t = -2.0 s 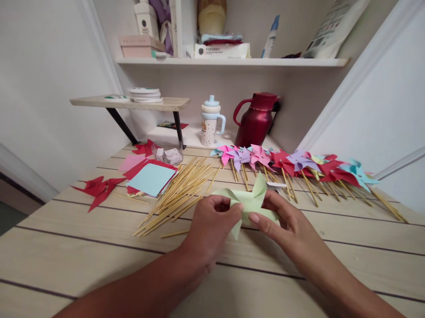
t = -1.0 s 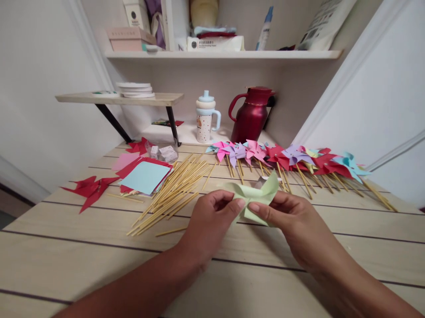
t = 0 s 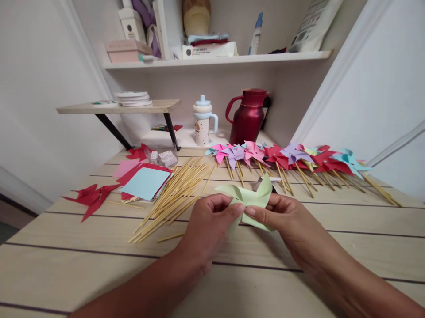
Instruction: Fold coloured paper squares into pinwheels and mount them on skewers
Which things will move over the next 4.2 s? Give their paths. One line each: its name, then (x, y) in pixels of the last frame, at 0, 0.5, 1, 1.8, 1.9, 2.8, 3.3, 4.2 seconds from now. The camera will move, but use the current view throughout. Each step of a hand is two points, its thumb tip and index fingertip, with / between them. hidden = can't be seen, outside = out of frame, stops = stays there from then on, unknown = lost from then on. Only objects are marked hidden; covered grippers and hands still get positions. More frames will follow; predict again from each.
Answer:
light green paper pinwheel: (248, 202) (251, 200) (251, 201) (251, 205) (250, 205) (240, 201) (236, 193) (239, 196)
left hand: (246, 204)/(243, 216) (251, 204)/(247, 209) (252, 210)/(251, 205) (253, 207)/(246, 208) (253, 208)/(245, 208) (242, 197)/(239, 203) (236, 193)/(235, 198) (242, 195)/(239, 203)
right hand: (245, 207)/(243, 203) (247, 203)/(242, 198) (247, 204)/(242, 199) (245, 211)/(244, 209) (245, 211)/(244, 212) (255, 193)/(241, 202) (247, 196)/(242, 178) (240, 204)/(241, 204)

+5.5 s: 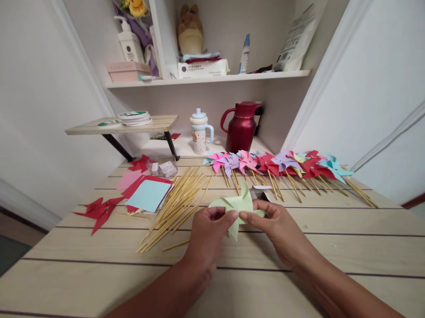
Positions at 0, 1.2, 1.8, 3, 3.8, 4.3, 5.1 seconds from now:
light green paper pinwheel: (238, 208) (220, 197) stops
left hand: (242, 212)/(237, 215) (220, 198)/(220, 200) (219, 198)/(221, 202) (224, 202)/(224, 205) (223, 201)/(223, 203) stops
right hand: (241, 212)/(242, 215) (262, 195)/(259, 197) (255, 193)/(257, 191) (262, 195)/(261, 201) (266, 192)/(266, 196) (265, 193)/(262, 195) (248, 226)/(248, 229)

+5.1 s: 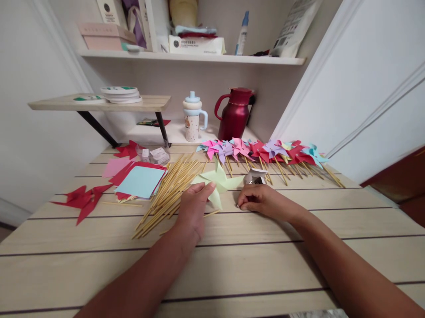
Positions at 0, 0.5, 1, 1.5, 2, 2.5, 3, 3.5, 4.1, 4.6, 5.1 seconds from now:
light green paper pinwheel: (218, 181) (216, 181) (218, 182) (217, 181) (218, 182) (216, 182) (214, 178) (203, 173) (211, 177) (222, 182) (223, 182)
small metal thumbtack: (238, 206) (237, 205) (235, 205) (236, 206) hidden hidden hidden hidden (227, 203) stops
left hand: (218, 183)/(217, 187) (217, 184)/(216, 186) (218, 184)/(217, 188) (218, 184)/(216, 188) (218, 183)/(217, 189) (215, 182)/(214, 189) (212, 178)/(210, 185) (199, 175)/(197, 181) (210, 178)/(207, 180) (220, 184)/(217, 192) (220, 184)/(216, 192)
right hand: (242, 207)/(242, 210) (242, 199)/(238, 205) (237, 206)/(236, 206) (237, 207)/(238, 204) (237, 207)/(239, 209) (237, 200)/(238, 204) (228, 188)/(229, 192) (225, 202)/(228, 209) (231, 196)/(227, 199) (224, 194)/(229, 160) (227, 191)/(230, 158)

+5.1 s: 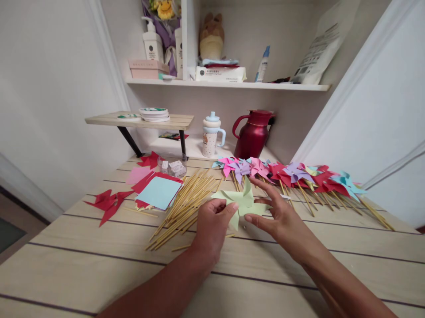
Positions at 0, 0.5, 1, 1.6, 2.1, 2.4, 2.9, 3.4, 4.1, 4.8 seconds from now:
light green paper pinwheel: (242, 203) (244, 206) (247, 205) (250, 203) (248, 203) (250, 203) (252, 206) (252, 206) (252, 208) (253, 212)
left hand: (239, 205)/(234, 213) (241, 208)/(235, 216) (243, 211)/(242, 216) (246, 207)/(243, 205) (247, 209)/(244, 209) (246, 209)/(245, 210) (250, 209)/(244, 212) (251, 209)/(246, 210) (251, 212)/(243, 206) (247, 218)/(253, 214)
right hand: (246, 214)/(250, 179) (245, 213)/(244, 202) (246, 212)/(242, 206) (249, 209)/(244, 201) (248, 210)/(245, 205) (248, 211)/(245, 204) (248, 213)/(245, 207) (250, 213)/(245, 207) (252, 215)/(249, 215) (253, 217)/(250, 216)

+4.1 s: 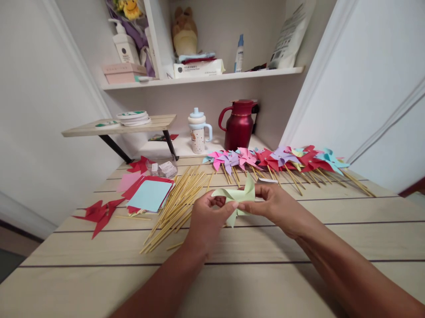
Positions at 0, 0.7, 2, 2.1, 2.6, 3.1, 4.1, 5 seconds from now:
light green paper pinwheel: (238, 197) (239, 201) (213, 187) (213, 187) (214, 186) (212, 186) (220, 189) (229, 192)
small metal thumbtack: (235, 217) (235, 217) (235, 217) (235, 217) (235, 217) (234, 218) (235, 200) (229, 201)
left hand: (237, 201)/(231, 196) (235, 207)/(239, 203) (210, 188)/(210, 187) (211, 187)/(210, 187) (212, 188)/(210, 187) (210, 188)/(210, 187) (216, 190)/(216, 189) (224, 197)/(226, 195)
right hand: (237, 204)/(235, 204) (240, 206)/(237, 205) (239, 212)/(237, 210) (241, 211)/(239, 211) (241, 219)/(238, 215) (239, 218)/(238, 219) (236, 197)/(240, 200) (233, 201)/(235, 205)

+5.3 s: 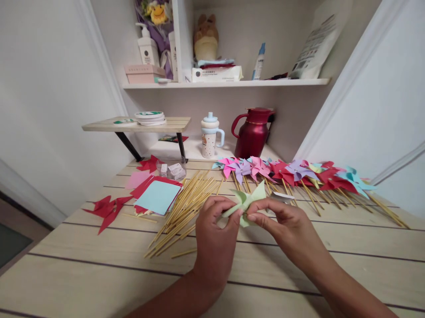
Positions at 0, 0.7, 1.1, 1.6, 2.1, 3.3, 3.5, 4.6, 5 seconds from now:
light green paper pinwheel: (244, 204) (247, 208) (247, 209) (247, 209) (248, 208) (251, 212) (251, 210) (273, 228) (258, 210)
small metal thumbtack: (245, 215) (247, 213) (247, 213) (247, 213) (247, 211) hidden hidden hidden (256, 210)
left hand: (239, 209)/(240, 209) (242, 210)/(243, 210) (242, 209)/(242, 208) (242, 210)/(245, 210) (240, 211)/(244, 211) (241, 211)/(246, 208) (242, 211)/(246, 211) (244, 218)/(259, 219) (249, 208)/(249, 210)
right hand: (247, 214)/(249, 217) (249, 212)/(251, 216) (250, 212)/(250, 218) (249, 213)/(252, 219) (250, 210)/(253, 214) (252, 208)/(253, 208) (253, 208)/(256, 208) (266, 214)/(264, 216) (257, 211)/(256, 199)

